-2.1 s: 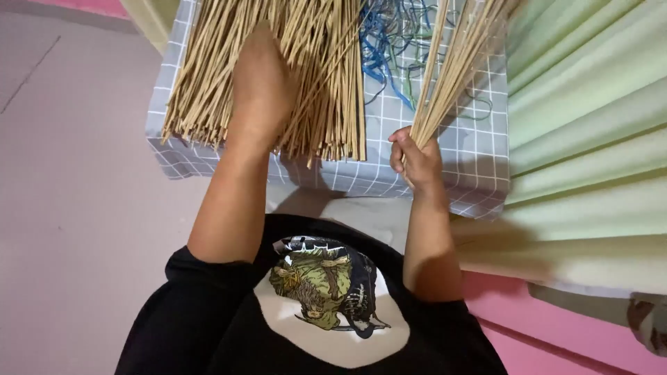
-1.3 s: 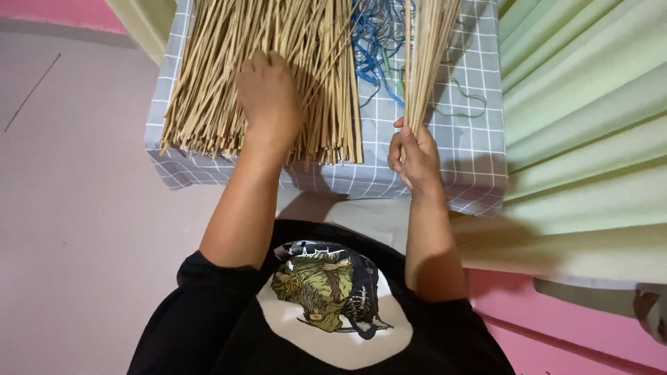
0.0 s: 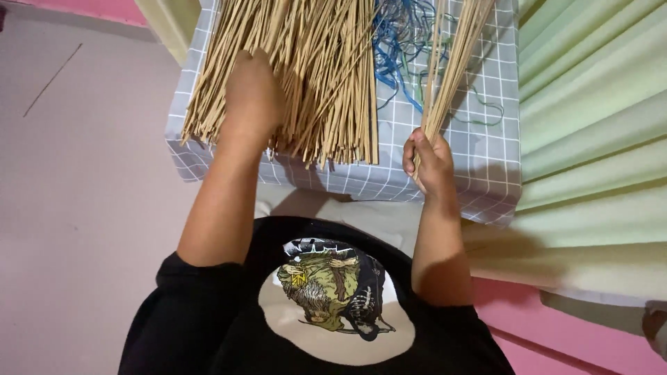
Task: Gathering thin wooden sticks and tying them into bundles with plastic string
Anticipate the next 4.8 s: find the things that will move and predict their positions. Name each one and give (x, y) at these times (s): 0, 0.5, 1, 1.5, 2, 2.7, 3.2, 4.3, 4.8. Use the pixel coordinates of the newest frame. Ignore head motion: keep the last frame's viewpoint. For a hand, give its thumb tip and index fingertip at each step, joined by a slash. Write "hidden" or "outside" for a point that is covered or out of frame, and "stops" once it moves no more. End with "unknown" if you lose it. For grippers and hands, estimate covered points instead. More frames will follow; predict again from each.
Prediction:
bunch of thin wooden sticks: (450, 71) (448, 71) (429, 78) (415, 79) (458, 77) (451, 80) (452, 82) (404, 51) hidden
left hand: (266, 78)/(262, 62) (294, 97)/(275, 72) (420, 131)/(419, 140) (405, 120)/(400, 131) (280, 67)/(285, 57) (367, 101)/(364, 94) (394, 109)/(403, 118) (231, 79)/(232, 77) (238, 55)/(225, 61)
right hand: (419, 132)/(413, 136) (419, 135)/(410, 141) (409, 142)/(401, 148) (405, 137)/(398, 150) (421, 133)/(412, 137) (421, 131)/(408, 138) (418, 134)/(403, 137) (393, 107)/(389, 92) (351, 111)/(361, 86)

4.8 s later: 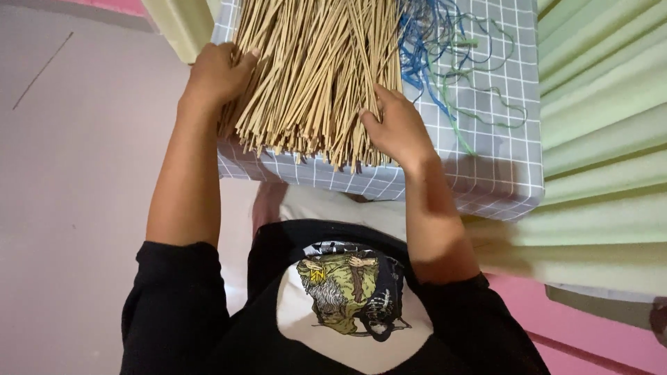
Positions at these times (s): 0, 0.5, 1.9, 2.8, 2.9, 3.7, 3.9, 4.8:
bunch of thin wooden sticks: hidden hidden (237, 53) (228, 48) (229, 47) (198, 47) (194, 46) (187, 117)
left hand: (251, 54)/(237, 60) (268, 52)/(241, 32) (249, 47)/(240, 58) (240, 51)/(233, 60) (240, 49)/(234, 60) outside/(218, 10) outside (280, 144)/(304, 149)
right hand: (368, 115)/(377, 88) (373, 110)/(385, 94) (407, 119)/(413, 107) (406, 120)/(411, 107) (406, 120)/(412, 108) (412, 121)/(416, 110) (447, 114)/(443, 108) (416, 161)/(394, 133)

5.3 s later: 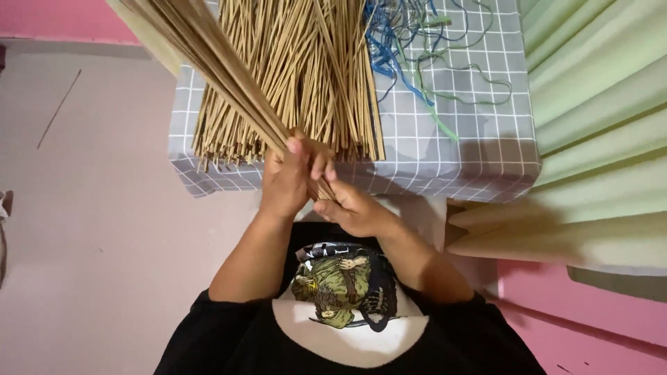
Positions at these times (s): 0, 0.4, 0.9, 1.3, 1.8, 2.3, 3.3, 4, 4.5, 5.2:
bunch of thin wooden sticks: (231, 73) (286, 77) (381, 79) (355, 81) (397, 75) (350, 73) (397, 85) (361, 75) (404, 79) (386, 54)
bunch of thin wooden sticks: hidden hidden hidden (409, 101) (441, 85) (462, 103) (464, 105) (457, 94) (464, 101) (481, 84)
left hand: (288, 135)/(315, 169) (322, 139)/(331, 167) (364, 168)/(370, 163) (355, 157)/(362, 168) (366, 171)/(368, 175) (347, 152)/(349, 171) (369, 168)/(367, 184) (354, 157)/(356, 175) (367, 168)/(364, 189) (364, 164)/(361, 182)
right hand: (320, 201)/(318, 206) (330, 196)/(335, 199) (371, 155)/(365, 154) (383, 147)/(374, 152) (373, 152)/(372, 151) (413, 135)/(399, 124) (378, 148)/(382, 143) (418, 137)/(403, 135) (378, 146)/(380, 145) (395, 140)/(391, 136)

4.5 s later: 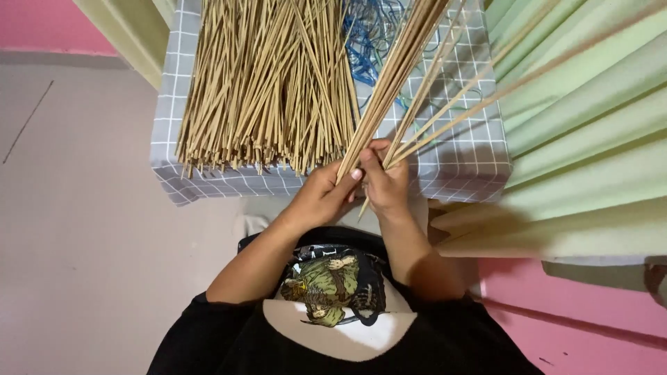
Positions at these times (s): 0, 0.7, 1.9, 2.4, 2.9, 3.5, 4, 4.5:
bunch of thin wooden sticks: (390, 83) (372, 59) (338, 42) outside outside (338, 11) (319, 22) (307, 27)
bunch of thin wooden sticks: (448, 104) (463, 88) outside outside outside (459, 28) (474, 3) (431, 26)
left hand: (357, 170)/(354, 191) (354, 166)/(351, 183) (337, 149)/(342, 152) (299, 127)/(296, 153) (318, 119)/(326, 125) (322, 116)/(325, 135) (301, 125)/(309, 140) (307, 129)/(320, 142)
right hand: (366, 149)/(368, 148) (383, 142)/(379, 139) (459, 93)/(453, 89) (410, 91)/(394, 103) (378, 90)/(363, 99) (389, 112)/(376, 119) (400, 90)/(386, 99) (375, 113)/(363, 121)

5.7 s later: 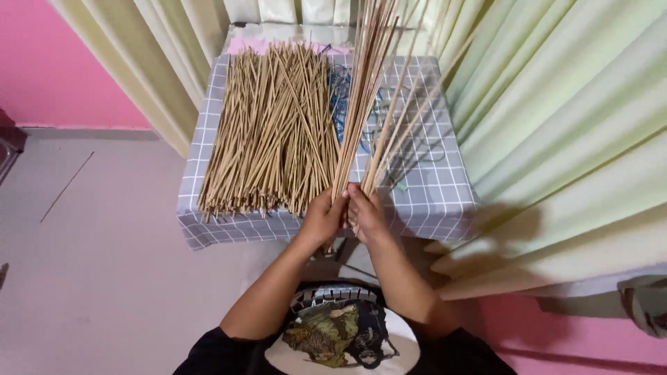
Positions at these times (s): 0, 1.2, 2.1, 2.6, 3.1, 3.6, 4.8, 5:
bunch of thin wooden sticks: (355, 115) (345, 134) (326, 131) (348, 131) (344, 128) (356, 135) (337, 131) (369, 140)
bunch of thin wooden sticks: (396, 120) (392, 138) (392, 130) (402, 135) (409, 132) (386, 136) (417, 148) (406, 140)
left hand: (344, 191)/(347, 207) (336, 202)/(340, 209) (328, 196)/(336, 207) (337, 200)/(342, 212) (341, 199)/(342, 214) (341, 205)/(346, 218) (334, 201)/(340, 218) (347, 212)/(346, 232)
right hand: (349, 184)/(344, 196) (345, 190)/(343, 190) (362, 175)/(348, 183) (348, 186)/(350, 188) (358, 178)/(357, 178) (353, 187)/(349, 202) (375, 181)/(363, 186) (354, 191)/(354, 195)

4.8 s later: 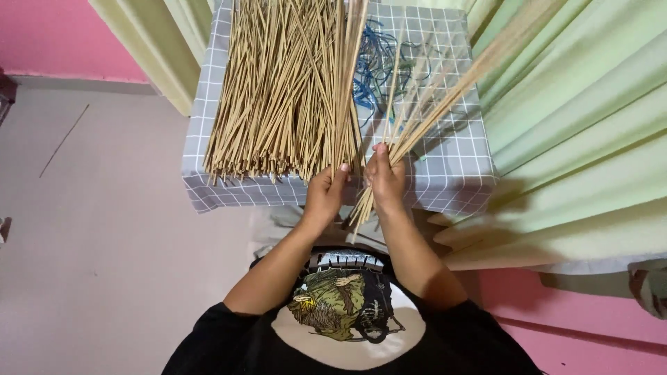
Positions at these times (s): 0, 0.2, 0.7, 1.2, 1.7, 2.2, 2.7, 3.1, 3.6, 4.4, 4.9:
bunch of thin wooden sticks: (345, 89) (380, 99) (364, 106) (385, 107) (356, 101) (377, 107) (370, 101) (391, 108) (362, 102) hidden hidden
bunch of thin wooden sticks: (432, 109) (421, 100) (434, 107) (427, 102) (432, 102) (427, 108) (446, 107) (435, 104) (442, 108) (423, 105) (511, 78)
left hand: (340, 167)/(346, 185) (354, 179)/(353, 200) (353, 175)/(356, 197) (358, 182)/(355, 201) (345, 174)/(349, 194) (350, 177)/(353, 197) (346, 176)/(351, 195) (355, 180)/(356, 202) (343, 175)/(346, 192) (366, 183)/(358, 193) (363, 184)/(360, 190)
right hand: (385, 146)/(371, 151) (362, 156)/(362, 160) (377, 150)/(370, 159) (365, 153)/(364, 164) (379, 152)/(368, 151) (367, 152)/(365, 162) (389, 152)/(373, 169) (368, 151)/(366, 163) (383, 146)/(371, 171) (364, 153)/(362, 154) (478, 84)/(480, 87)

